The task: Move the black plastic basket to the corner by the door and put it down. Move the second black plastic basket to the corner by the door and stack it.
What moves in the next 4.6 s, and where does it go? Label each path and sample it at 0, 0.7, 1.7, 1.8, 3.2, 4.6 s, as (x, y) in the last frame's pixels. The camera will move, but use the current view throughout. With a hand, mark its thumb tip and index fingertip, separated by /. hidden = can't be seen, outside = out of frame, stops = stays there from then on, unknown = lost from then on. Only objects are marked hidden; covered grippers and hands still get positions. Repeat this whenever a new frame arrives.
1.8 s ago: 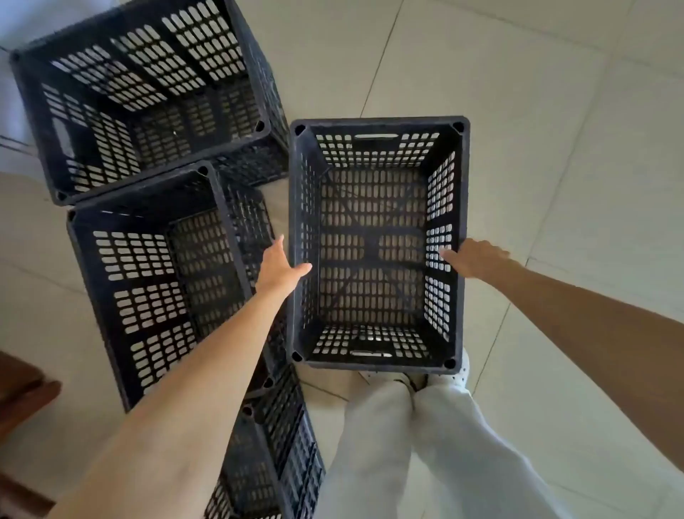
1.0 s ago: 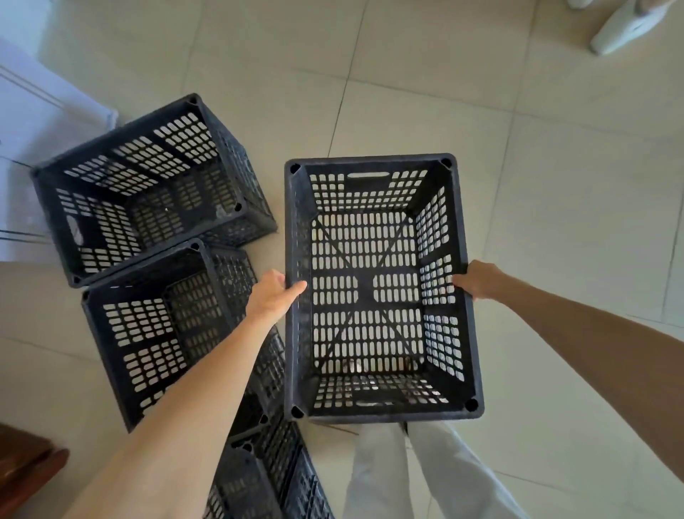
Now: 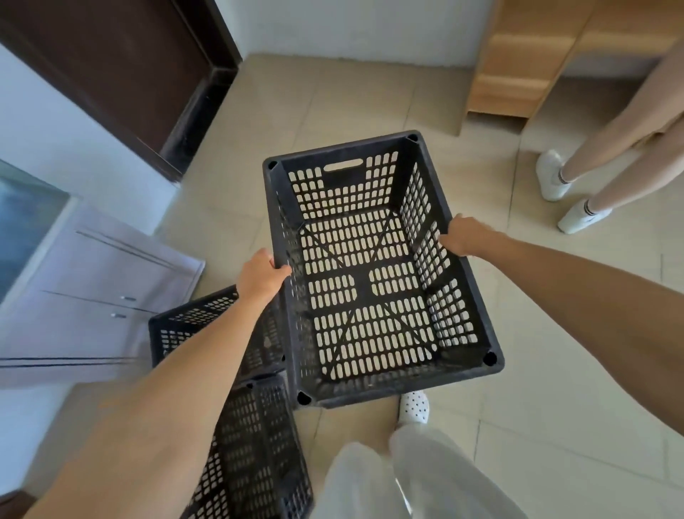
black plastic basket: (374, 273) (370, 78) outside outside (327, 44) (326, 53)
left hand: (289, 266)/(277, 268) (295, 64)/(287, 68) outside outside (313, 64)/(312, 71) outside
right hand: (442, 234)/(458, 230) (431, 43)/(438, 49) outside outside (338, 11)/(340, 12) outside

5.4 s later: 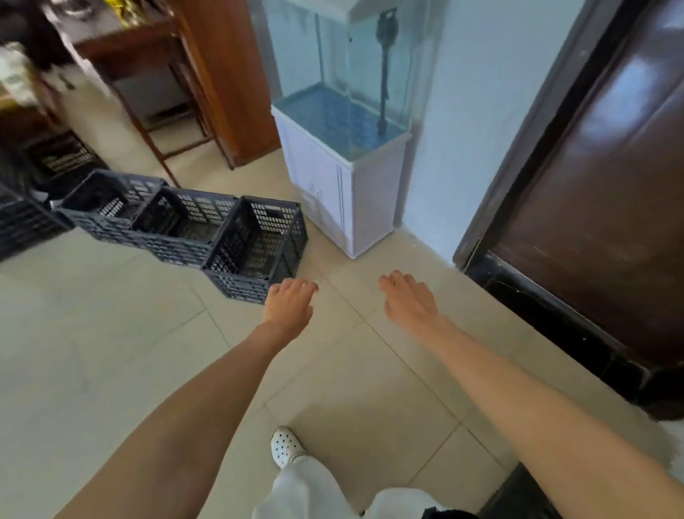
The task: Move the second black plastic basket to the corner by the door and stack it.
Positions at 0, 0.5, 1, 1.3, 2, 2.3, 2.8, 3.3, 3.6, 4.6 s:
black plastic basket: (110, 207) (110, 207) (110, 207) (110, 207) (110, 207) (110, 207) (110, 207) (110, 207) (117, 201) (90, 183)
left hand: (310, 306)/(314, 288) (122, 290)/(128, 274) (91, 223)/(94, 213) (56, 191)/(58, 182) outside outside/(2, 148) (16, 154)/(23, 153) (62, 197)/(65, 200) (87, 208)/(85, 218) (54, 186)/(50, 198)
right hand: (392, 297)/(383, 282) (186, 257)/(182, 250) (156, 198)/(156, 194) (121, 173)/(121, 171) (29, 149)/(32, 149) (50, 143)/(56, 144) (64, 145)/(70, 147) (101, 169)/(106, 165) (120, 177)/(126, 171) (99, 151)/(108, 150)

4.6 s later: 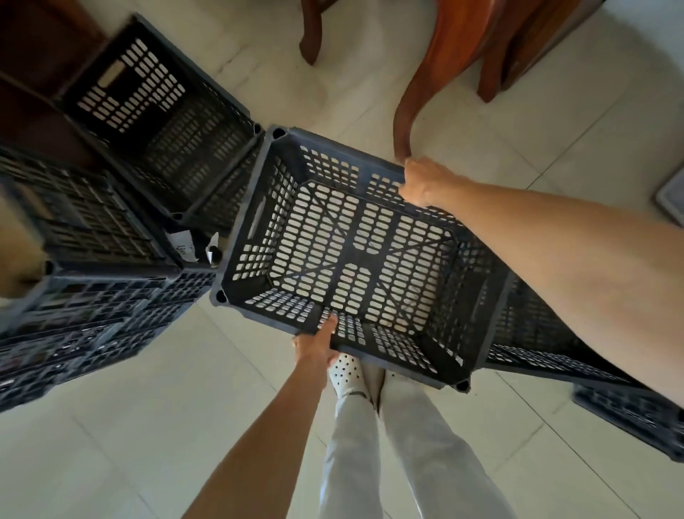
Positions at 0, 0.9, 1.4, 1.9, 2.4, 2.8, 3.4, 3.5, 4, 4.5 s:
black plastic basket: (366, 257) (429, 370) outside outside outside outside outside outside outside outside
left hand: (338, 318)/(319, 332) (322, 376)/(301, 353) outside outside outside outside unknown
right hand: (404, 183)/(411, 165) (613, 405)/(614, 389) outside outside outside outside unknown

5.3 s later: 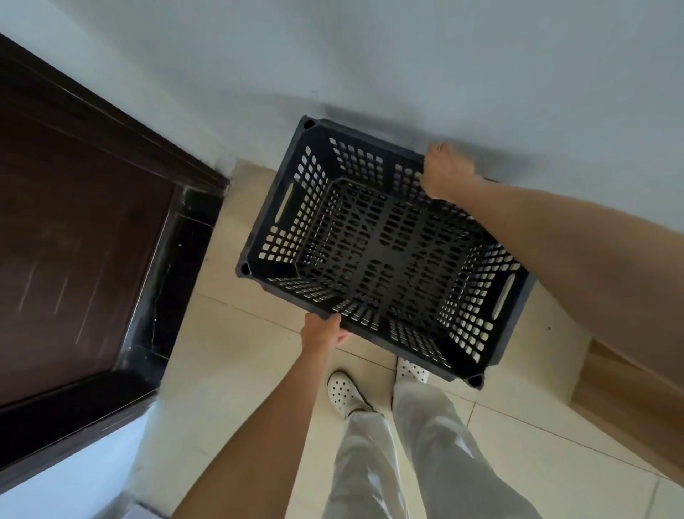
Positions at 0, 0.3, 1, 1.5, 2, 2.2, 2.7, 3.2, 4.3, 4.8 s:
black plastic basket: (387, 251) (392, 251) (399, 238) (395, 239) (396, 239) (397, 240) (392, 245) stops
left hand: (337, 317)/(328, 320) (345, 316)/(334, 322) (359, 329)/(366, 301) (361, 328)/(374, 299) (360, 326)/(382, 299) (362, 326)/(384, 300) (445, 312)/(459, 281) (503, 232)/(557, 199) (292, 193)/(282, 147) (290, 204)/(274, 164)
right hand: (424, 172)/(436, 154) (423, 176)/(440, 149) (394, 357)/(404, 323) (433, 350)/(415, 319) (433, 351)/(415, 321) (433, 351)/(418, 318) (488, 313)/(528, 286) (523, 272)/(559, 233) (332, 183)/(319, 138) (307, 186)/(280, 139)

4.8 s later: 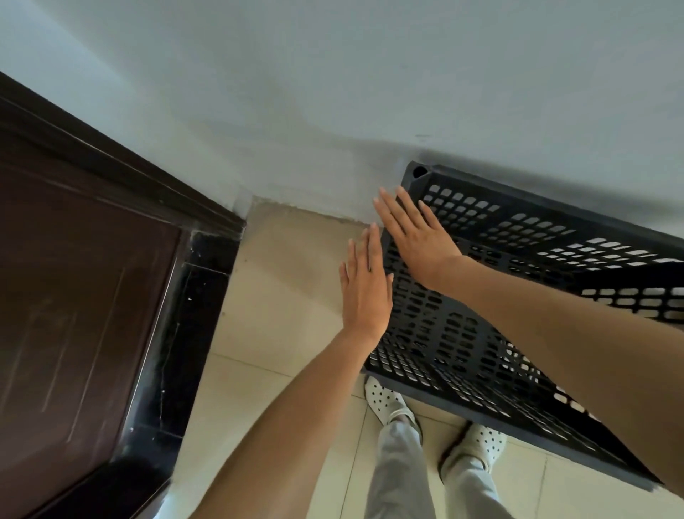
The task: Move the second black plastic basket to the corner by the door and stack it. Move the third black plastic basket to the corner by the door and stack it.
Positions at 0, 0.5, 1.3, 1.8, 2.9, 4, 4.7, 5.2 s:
left hand: (389, 273)/(370, 227) (387, 288)/(371, 233) (348, 431)/(317, 388) outside outside outside outside outside
right hand: (409, 250)/(383, 197) (411, 263)/(382, 205) (384, 381)/(355, 346) outside outside outside outside outside

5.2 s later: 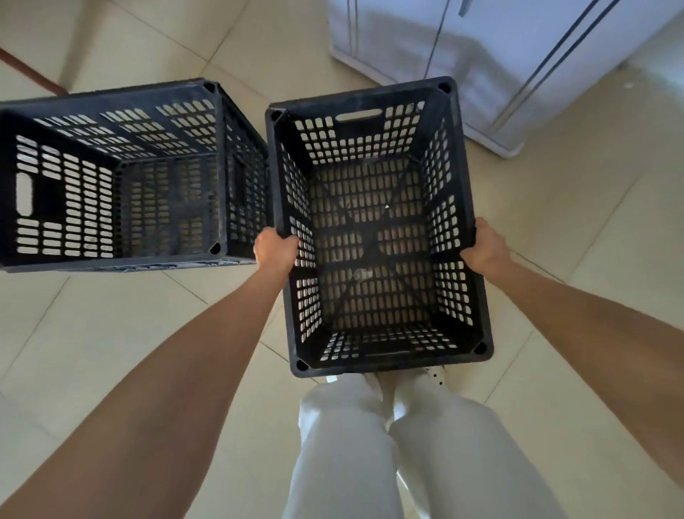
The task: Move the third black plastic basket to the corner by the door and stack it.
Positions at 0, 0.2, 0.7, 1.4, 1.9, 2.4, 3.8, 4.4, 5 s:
black plastic basket: (376, 230) (384, 226) (445, 259) outside hidden hidden hidden hidden hidden
left hand: (295, 239)/(283, 238) (291, 229)/(277, 229) (299, 203)/(260, 199) unknown
right hand: (466, 252)/(471, 231) (481, 243)/(483, 221) (666, 248)/(655, 219) unknown

